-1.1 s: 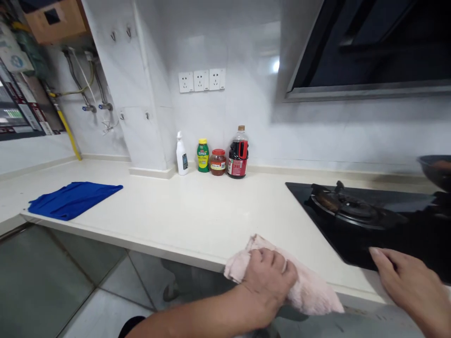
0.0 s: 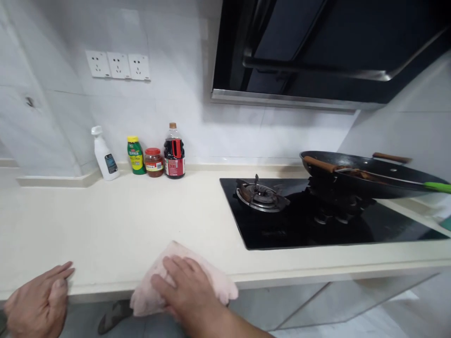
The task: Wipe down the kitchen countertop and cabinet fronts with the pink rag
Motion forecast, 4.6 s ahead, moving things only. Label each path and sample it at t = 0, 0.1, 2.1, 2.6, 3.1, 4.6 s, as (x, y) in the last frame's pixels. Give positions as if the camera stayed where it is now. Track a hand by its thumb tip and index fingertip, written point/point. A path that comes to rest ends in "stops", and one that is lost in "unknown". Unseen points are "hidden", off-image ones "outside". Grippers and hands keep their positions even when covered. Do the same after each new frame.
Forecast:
pink rag: (182, 280) (218, 280) hidden (179, 286) (211, 287) (81, 303)
right hand: (161, 306)/(154, 278) (203, 302)/(194, 277) unknown

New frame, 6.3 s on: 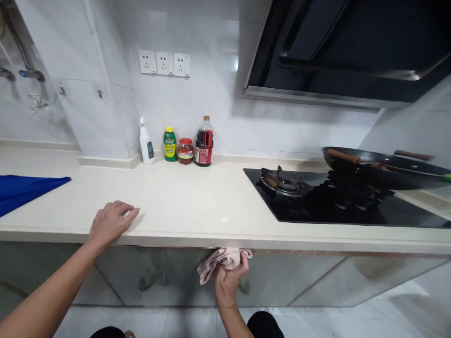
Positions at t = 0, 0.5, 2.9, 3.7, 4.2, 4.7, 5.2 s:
pink rag: (224, 262) (175, 264) (280, 258) (198, 268) (205, 269) (214, 271) (180, 275)
right hand: (227, 260)/(235, 250) (170, 268)/(163, 257) (281, 256)/(286, 251) (184, 275)/(174, 267) unknown

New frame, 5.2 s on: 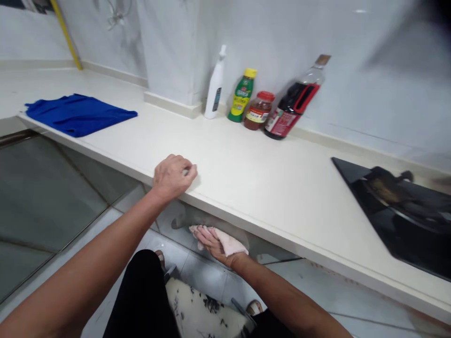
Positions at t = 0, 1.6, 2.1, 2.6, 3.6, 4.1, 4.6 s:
pink rag: (220, 240) hidden hidden (392, 303) (307, 317) outside (403, 248)
left hand: (193, 166)/(191, 172) (302, 234)/(342, 233) (303, 236)/(343, 233) (301, 238)/(337, 232) (304, 248)/(328, 231) (303, 249)/(328, 230) (289, 237)/(295, 215)

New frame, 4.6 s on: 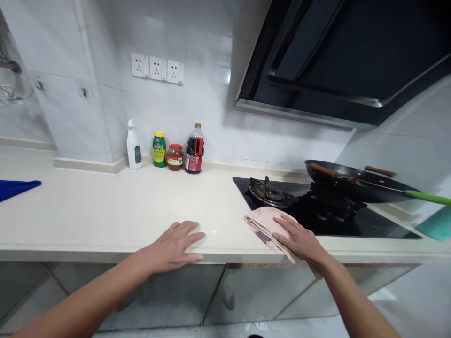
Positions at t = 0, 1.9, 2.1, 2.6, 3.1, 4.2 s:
pink rag: (273, 230) (318, 233) (310, 231) (245, 229) (200, 191) (216, 218)
left hand: (198, 257)/(202, 236) (148, 226)/(149, 222) (151, 228)/(150, 221) (151, 233)/(149, 225) (150, 232)/(147, 220) (143, 223)/(140, 216)
right hand: (276, 233)/(274, 220) (307, 217)/(314, 216) (292, 219)/(300, 217) (237, 221)/(237, 212) (189, 186)/(196, 185) (210, 216)/(214, 210)

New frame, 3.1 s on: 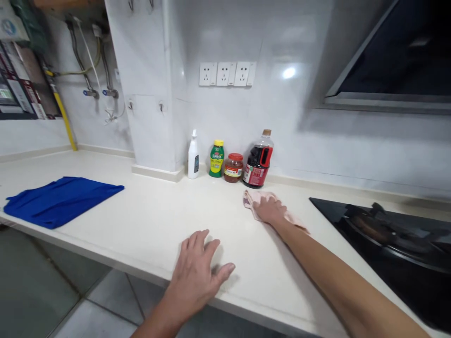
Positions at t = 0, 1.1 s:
pink rag: (269, 208) (307, 259)
left hand: (227, 265)/(220, 245) (219, 251)/(211, 238)
right hand: (254, 201)/(261, 199) (300, 255)/(299, 244)

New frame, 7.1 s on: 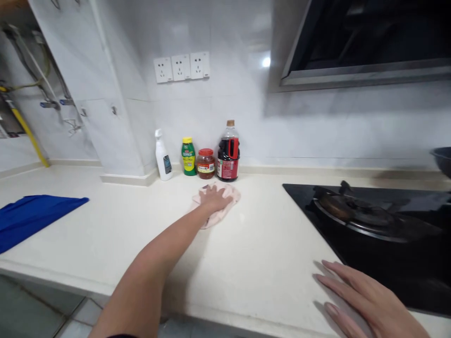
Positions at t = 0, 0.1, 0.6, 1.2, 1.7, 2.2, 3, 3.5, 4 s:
pink rag: (216, 202) (239, 205) (299, 251) (318, 332) (301, 310) (248, 320) (65, 287) (166, 300) outside
left hand: (233, 197)/(224, 189) (260, 202)/(249, 193) (350, 259)/(323, 234) outside outside/(330, 299) outside/(278, 319) (59, 303)/(73, 273) (163, 312)/(172, 286) outside
right hand: (331, 311)/(316, 278) (337, 306)/(324, 273) (405, 308)/(386, 275) outside/(335, 304) outside/(328, 296) outside/(278, 309) (72, 303)/(75, 275) outside/(179, 297) outside/(421, 337)

